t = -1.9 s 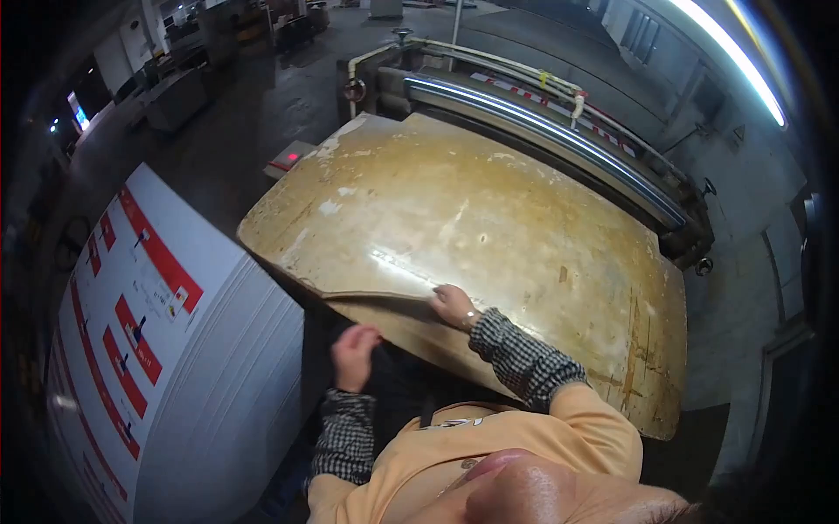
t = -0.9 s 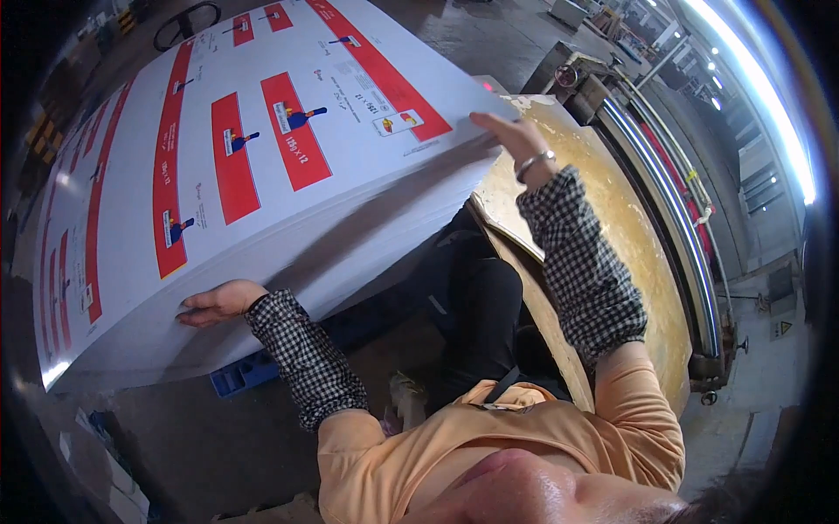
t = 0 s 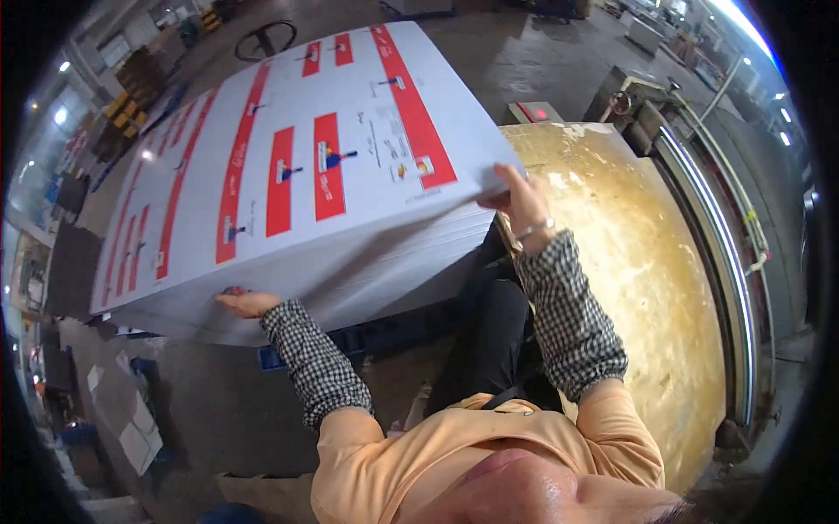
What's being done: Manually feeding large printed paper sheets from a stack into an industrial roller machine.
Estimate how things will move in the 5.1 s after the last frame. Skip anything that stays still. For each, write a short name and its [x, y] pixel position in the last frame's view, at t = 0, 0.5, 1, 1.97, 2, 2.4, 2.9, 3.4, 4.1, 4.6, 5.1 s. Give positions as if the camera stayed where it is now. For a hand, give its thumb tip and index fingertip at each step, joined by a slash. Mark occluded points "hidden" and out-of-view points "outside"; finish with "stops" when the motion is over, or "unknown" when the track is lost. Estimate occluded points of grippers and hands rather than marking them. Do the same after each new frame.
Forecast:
batch of red-and-white printed sheets: [243, 164] [166, 128] [160, 230] [484, 123] [485, 122] [478, 132] [466, 126] [456, 82] [437, 30] [473, 64] [508, 126]
left hand: [215, 295]/[220, 297] [103, 314]/[116, 287] [91, 313]/[114, 279] [358, 168]/[365, 170] [361, 167]/[368, 169] [375, 177]/[385, 179] [371, 166]/[382, 174] [313, 113]/[306, 111] [331, 60]/[322, 61] [330, 73]/[321, 79] [316, 115]/[310, 122]
right hand: [501, 164]/[492, 169] [673, 256]/[656, 251] [684, 427]/[675, 422] [637, 486]/[630, 482] [638, 488]/[630, 484] [659, 443]/[647, 450] [679, 382]/[668, 397] [682, 371]/[669, 387] [672, 419]/[674, 436] [654, 441]/[649, 458] [626, 468]/[611, 468]

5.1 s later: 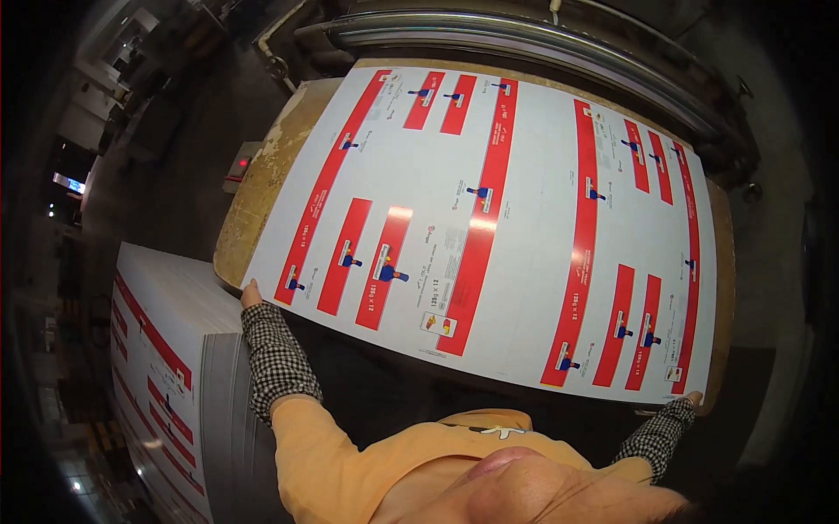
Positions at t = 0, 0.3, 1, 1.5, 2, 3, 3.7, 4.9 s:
batch of red-and-white printed sheets: [531, 223] [527, 207] [542, 207] [544, 210] [537, 207] [529, 230] [536, 233] [516, 331]
red-and-white printed sheet: hidden hidden hidden hidden hidden [530, 223] [540, 223] [587, 28]
left hand: [256, 276]/[254, 285] [252, 270]/[255, 270] [255, 247]/[263, 255] [266, 244]/[266, 252] [373, 308]/[380, 324] [470, 334]/[480, 333] [462, 326]/[473, 332] [456, 328]/[467, 330]
right hand: [703, 378]/[692, 379] [697, 359]/[684, 363] [697, 391]/[681, 402] [699, 395]/[685, 399] [701, 380]/[687, 395] [493, 335]/[492, 312] [494, 337]/[499, 330] [506, 334]/[511, 329]

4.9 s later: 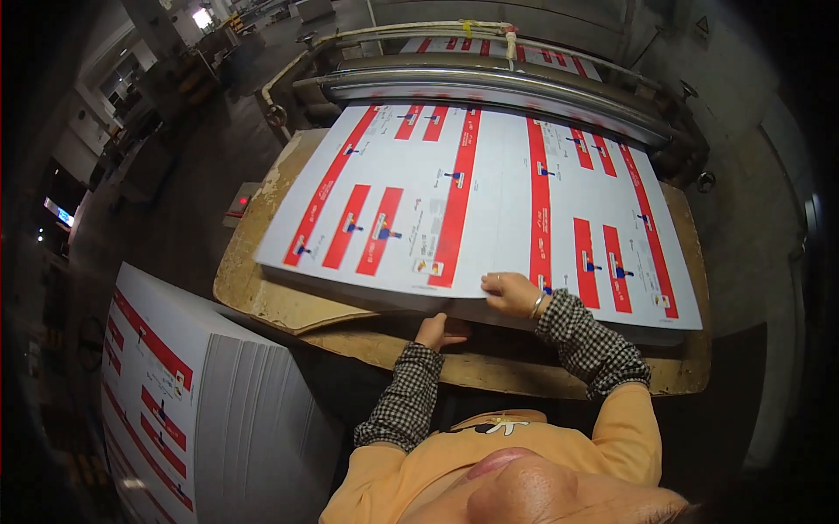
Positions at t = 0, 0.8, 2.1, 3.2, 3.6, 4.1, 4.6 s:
red-and-white printed sheet: [498, 190] [498, 119] hidden hidden hidden hidden hidden
red-and-white printed sheet: hidden hidden hidden [482, 200] [479, 201] [487, 168] hidden
left hand: [447, 310]/[458, 316] [462, 300]/[470, 314] [444, 303]/[459, 310] [455, 304]/[467, 310] [455, 301]/[469, 311] [447, 293]/[454, 310] [458, 314]/[462, 315]
right hand: [491, 294]/[494, 290] [490, 300]/[482, 271] [488, 290]/[483, 281] [489, 301]/[480, 284] [499, 291]/[488, 280] [479, 275]/[478, 248] [486, 312]/[478, 293]

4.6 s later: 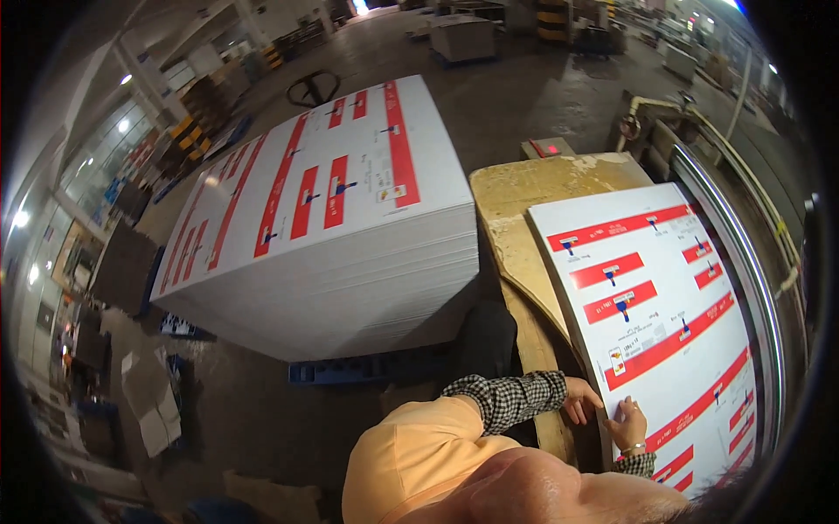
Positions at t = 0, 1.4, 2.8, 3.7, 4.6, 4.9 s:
left hand: [601, 403]/[595, 407] [590, 389]/[583, 399] [600, 383]/[584, 399] [587, 380]/[580, 393] [594, 375]/[583, 393] [589, 385]/[580, 398]
right hand: [610, 424]/[622, 407] [610, 411]/[611, 408] [609, 400]/[638, 379] [610, 413]/[617, 400] [627, 407]/[632, 394] [610, 413]/[613, 408]

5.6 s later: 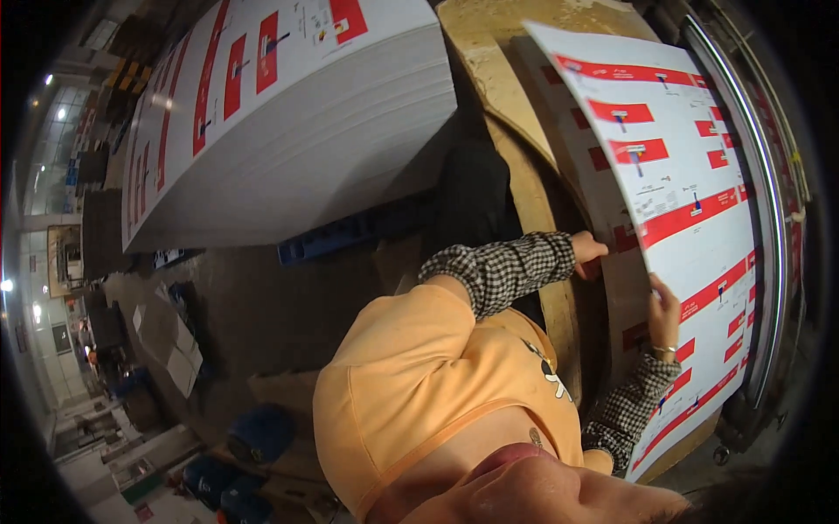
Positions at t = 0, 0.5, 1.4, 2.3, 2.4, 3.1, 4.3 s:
red-and-white printed sheet: hidden hidden [619, 282] [725, 248] [725, 248] hidden hidden
red-and-white printed sheet: hidden hidden hidden [633, 279] [636, 277] [672, 266] hidden
left hand: [612, 251]/[597, 252] [603, 247]/[590, 253] [496, 255]/[490, 273] [492, 271]/[485, 271] [492, 270]/[485, 268] [485, 272]/[478, 271] [369, 209]/[365, 191]
right hand: [653, 294]/[652, 277] [630, 303]/[633, 285] [519, 317]/[527, 303] [534, 312]/[541, 302] [536, 311]/[544, 301] [524, 293]/[558, 277] [520, 299]/[557, 281]

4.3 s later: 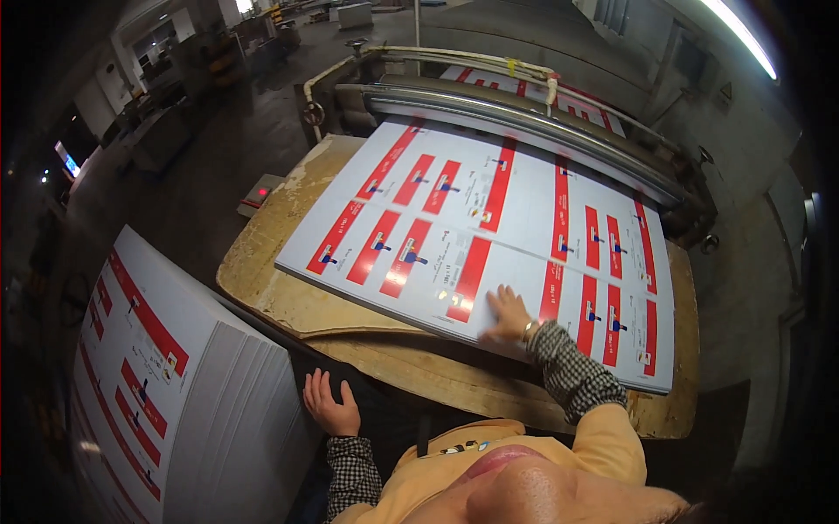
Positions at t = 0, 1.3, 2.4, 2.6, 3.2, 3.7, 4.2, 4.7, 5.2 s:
red-and-white printed sheet: hidden hidden hidden [519, 245] [509, 222] [518, 211] [532, 159] [532, 159] hidden
red-and-white printed sheet: hidden hidden hidden hidden hidden hidden [524, 239] [523, 234] [523, 174]
right hand: [488, 329]/[493, 294] [492, 342]/[488, 305] [488, 338]/[488, 305] [498, 338]/[495, 310] [520, 308]/[516, 302] [500, 302]/[505, 289] [500, 334]/[500, 321] [500, 337]/[501, 331] [489, 345]/[490, 309]

